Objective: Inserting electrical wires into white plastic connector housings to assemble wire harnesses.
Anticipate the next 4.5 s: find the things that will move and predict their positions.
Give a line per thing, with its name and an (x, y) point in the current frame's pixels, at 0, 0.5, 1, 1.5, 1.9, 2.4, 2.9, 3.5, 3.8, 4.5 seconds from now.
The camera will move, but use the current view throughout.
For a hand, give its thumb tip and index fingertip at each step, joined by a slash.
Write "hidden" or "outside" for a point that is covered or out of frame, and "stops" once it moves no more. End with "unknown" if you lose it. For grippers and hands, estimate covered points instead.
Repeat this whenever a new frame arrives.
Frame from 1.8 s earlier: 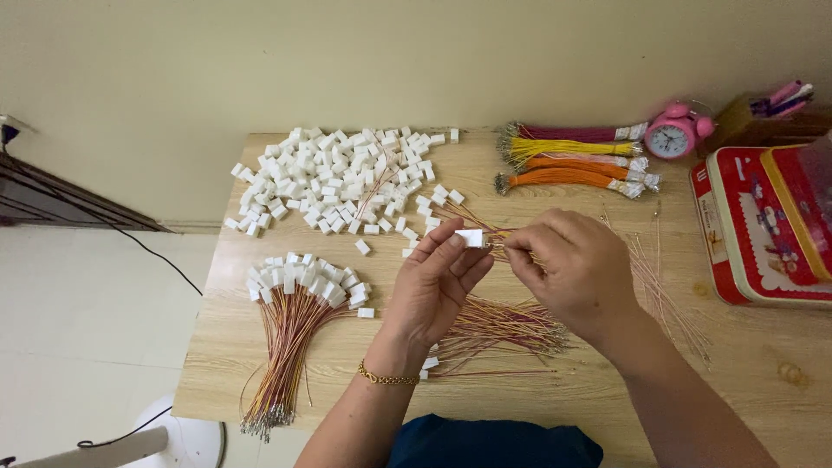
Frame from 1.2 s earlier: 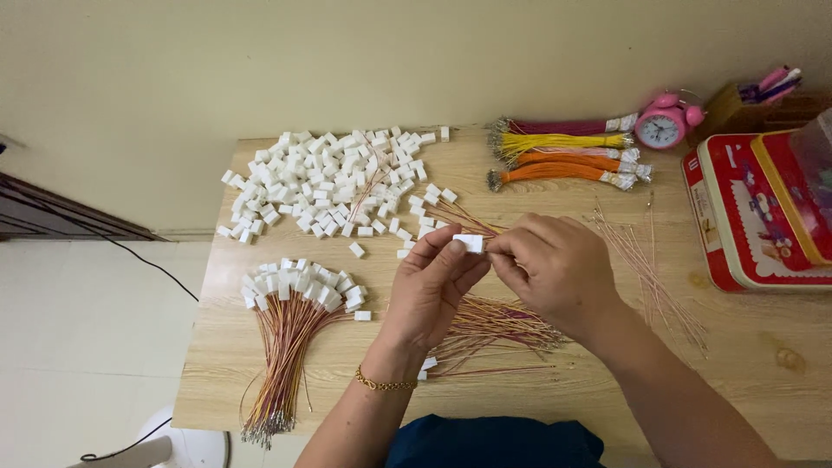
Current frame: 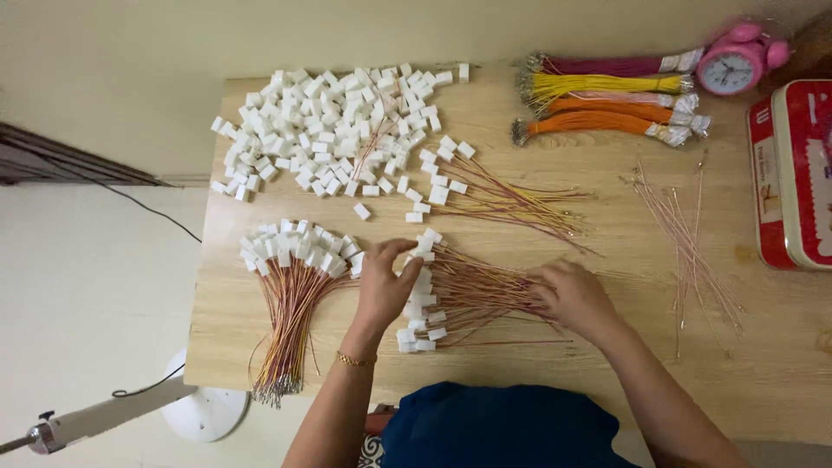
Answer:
white connector with wires: hidden hidden (472, 176) (459, 191) (458, 187) (515, 159) (473, 137) (485, 152) (478, 169) (483, 182)
thin pink wire: hidden hidden hidden hidden (654, 199) (773, 141) (579, 185) (560, 184) (557, 188) (547, 194)
left hand: (422, 261)/(418, 245) (449, 190)/(452, 189) (477, 187)/(478, 171) (460, 204)/(463, 188) (465, 194)/(461, 178) (523, 169)/(528, 140) (470, 150)/(460, 118) (488, 168)/(481, 137) (463, 169)/(470, 142) (463, 185)/(474, 153)
right hand: (537, 290)/(528, 276) (655, 230)/(657, 226) (645, 210)/(647, 209) (642, 196)/(647, 197) (652, 182)/(657, 184) (790, 157)/(787, 146) (596, 190)/(586, 185) (569, 192)/(570, 185) (571, 201)/(573, 195) (563, 204)/(566, 204)

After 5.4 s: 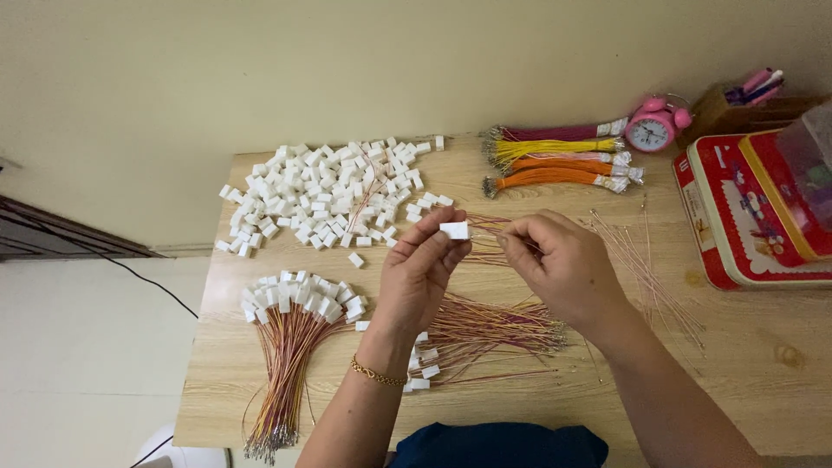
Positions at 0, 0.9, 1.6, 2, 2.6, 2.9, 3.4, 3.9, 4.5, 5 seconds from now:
white connector with wires: (454, 230) (470, 244) (471, 254) (428, 298) hidden hidden hidden hidden hidden hidden
thin pink wire: (495, 233) (500, 250) (495, 259) (485, 306) hidden hidden hidden hidden hidden hidden
thin pink wire: hidden hidden hidden hidden hidden hidden hidden (605, 245) (619, 228) (567, 227)
left hand: (441, 235)/(446, 208) (455, 246)/(461, 222) (461, 258)/(465, 237) (422, 305)/(426, 289) (398, 304)/(398, 289) (400, 282)/(402, 269) (421, 243)/(422, 228) (423, 231)/(429, 222) (435, 219)/(437, 205) (432, 218)/(430, 199)
right hand: (506, 240)/(507, 243) (503, 255)/(504, 259) (494, 261)/(498, 264) (513, 309)/(511, 315) (644, 251)/(644, 251) (651, 255)/(650, 259) (647, 240)/(644, 247) (609, 246)/(614, 247) (619, 221)/(625, 217) (685, 210)/(687, 190)

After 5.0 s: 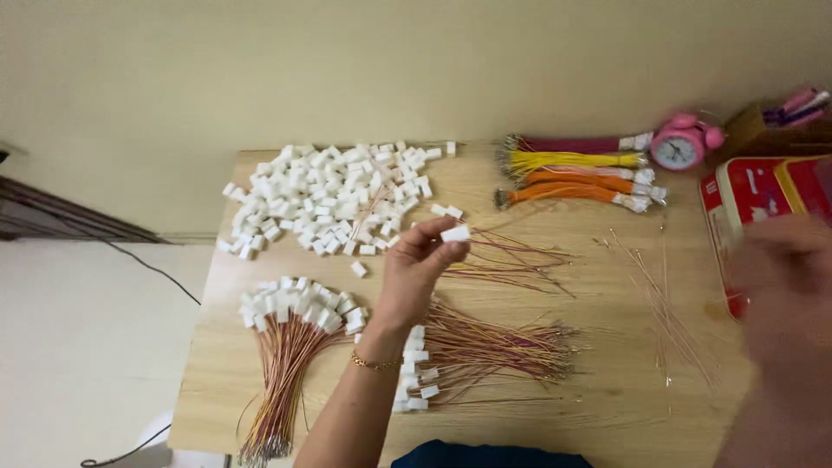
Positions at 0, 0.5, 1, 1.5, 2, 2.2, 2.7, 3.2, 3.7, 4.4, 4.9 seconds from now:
white connector with wires: (455, 234) (455, 254) (463, 257) (469, 261) (473, 264) (474, 267) (479, 275) (482, 278) (427, 306) hidden hidden
thin pink wire: (602, 258) (508, 269) (502, 267) (502, 273) (504, 276) (507, 277) (504, 288) (502, 290) (486, 315) hidden hidden
left hand: (458, 246)/(456, 223) (437, 255)/(450, 240) (441, 256)/(456, 241) (445, 255)/(464, 244) (453, 260)/(466, 250) (455, 262)/(467, 252) (461, 269)/(470, 259) (466, 273)/(471, 263) (425, 309)/(426, 292) (432, 235)/(432, 222) (454, 230)/(462, 218)
right hand: (748, 257)/(754, 237) (516, 276)/(512, 272) (517, 271)/(519, 274) (519, 268)/(518, 278) (523, 275)/(523, 286) (526, 277)/(528, 284) (515, 287)/(515, 296) (509, 294)/(508, 298) (501, 325)/(491, 315) (557, 316)/(552, 307) (639, 279)/(644, 275)

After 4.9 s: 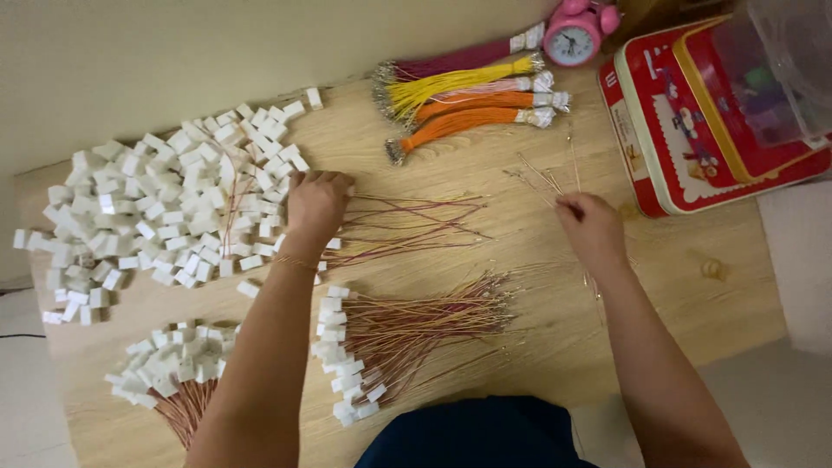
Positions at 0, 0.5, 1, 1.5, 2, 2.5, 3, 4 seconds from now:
white connector with wires: (293, 230) (296, 242) (325, 269) (315, 296) (323, 306) (327, 313) (344, 318) (347, 335)
thin pink wire: hidden (530, 184) (490, 223) (374, 337) (371, 355) (377, 353) (385, 344) (377, 374)
left hand: (346, 199)/(351, 182) (314, 260)/(291, 232) (315, 291)/(313, 264) (274, 321)/(284, 301) (294, 332)/(298, 300) (300, 337)/(299, 297) (320, 344)/(325, 307) (326, 354)/(332, 318)
right hand: (555, 212)/(560, 206) (534, 186)/(538, 185) (671, 174)/(675, 165) (390, 335)/(386, 332) (385, 356)/(395, 361) (401, 347)/(408, 356) (397, 332)/(408, 350) (389, 374)/(386, 375)

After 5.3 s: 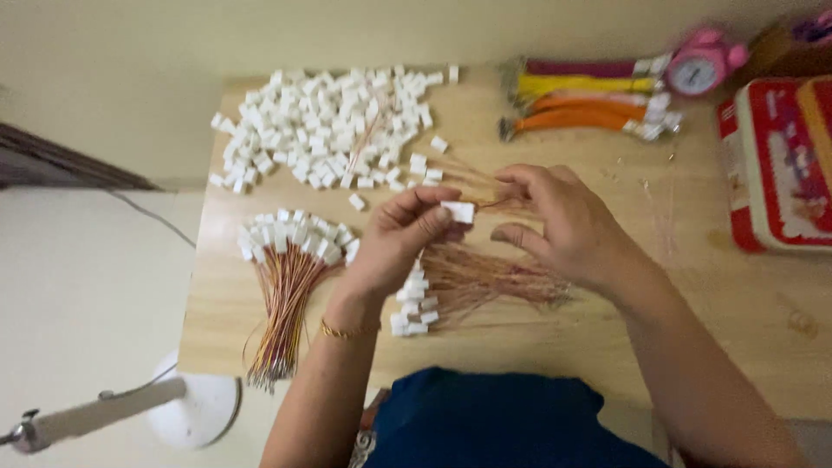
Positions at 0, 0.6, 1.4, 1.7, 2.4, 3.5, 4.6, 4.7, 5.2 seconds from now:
white connector with wires: (458, 212) (415, 236) hidden hidden hidden hidden hidden hidden hidden
white connector with wires: (439, 144) (439, 144) (440, 145) (442, 121) (419, 177) (430, 208) (445, 212) (445, 212) (454, 214)
thin pink wire: hidden hidden (616, 205) (618, 205) hidden (486, 204) (488, 211) (489, 212) (485, 220)
left hand: (444, 213)/(450, 195) (413, 242)/(412, 222) (431, 169)/(434, 156) (432, 156)/(429, 136) (426, 188)/(429, 165) (427, 203)/(437, 177) (434, 208)/(443, 184) (436, 209)/(445, 185) (441, 212)/(450, 190)
right hand: (500, 227)/(504, 182) (541, 270)/(537, 262) (618, 210)/(621, 215) (620, 209)/(624, 218) unknown

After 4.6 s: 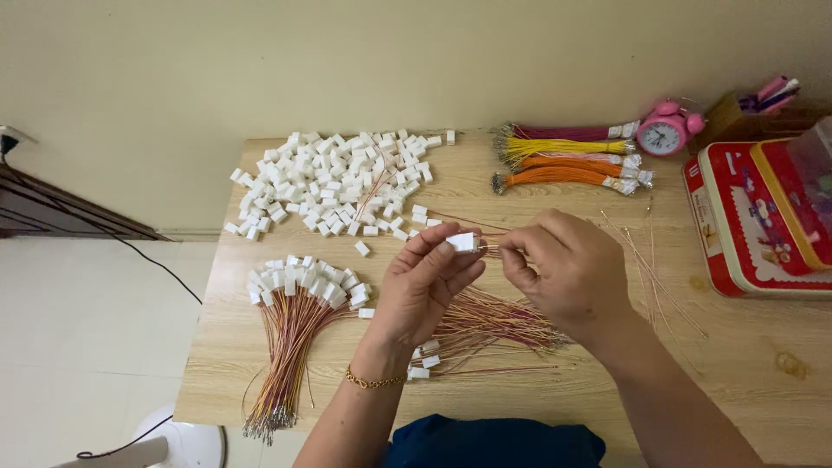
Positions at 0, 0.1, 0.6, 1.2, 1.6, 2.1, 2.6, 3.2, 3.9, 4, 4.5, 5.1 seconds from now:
white connector with wires: (462, 243) (462, 243) (466, 247) (469, 253) (417, 284) hidden hidden hidden hidden hidden hidden hidden
white connector with wires: (420, 211) (420, 211) (420, 211) (420, 211) (420, 211) (420, 211) (429, 212) (432, 156) (415, 233) (417, 237) (423, 240) (434, 241)
thin pink wire: (495, 247) (496, 248) (492, 255) (504, 255) (478, 299) hidden hidden hidden hidden hidden hidden hidden
thin pink wire: hidden hidden hidden hidden hidden hidden (603, 249) (636, 195) (481, 238) stops
left hand: (445, 246)/(453, 225) (446, 246)/(454, 226) (450, 250)/(458, 231) (456, 254)/(461, 236) (411, 297)/(416, 284) (401, 246)/(407, 236) (408, 235)/(417, 233) (417, 205)/(418, 188) (428, 235)/(432, 214) (429, 237)/(434, 218) (430, 239)/(439, 221) (435, 243)/(443, 226)
right hand: (516, 238)/(513, 249) (516, 238)/(513, 250) (504, 251)/(509, 261) (498, 259)/(501, 245) (522, 308)/(515, 304) (570, 272)/(576, 275) (608, 255)/(610, 254) (655, 187)/(656, 172) (489, 241)/(486, 234) (481, 243)/(477, 239) (478, 244)/(478, 249) (483, 245)/(482, 243)

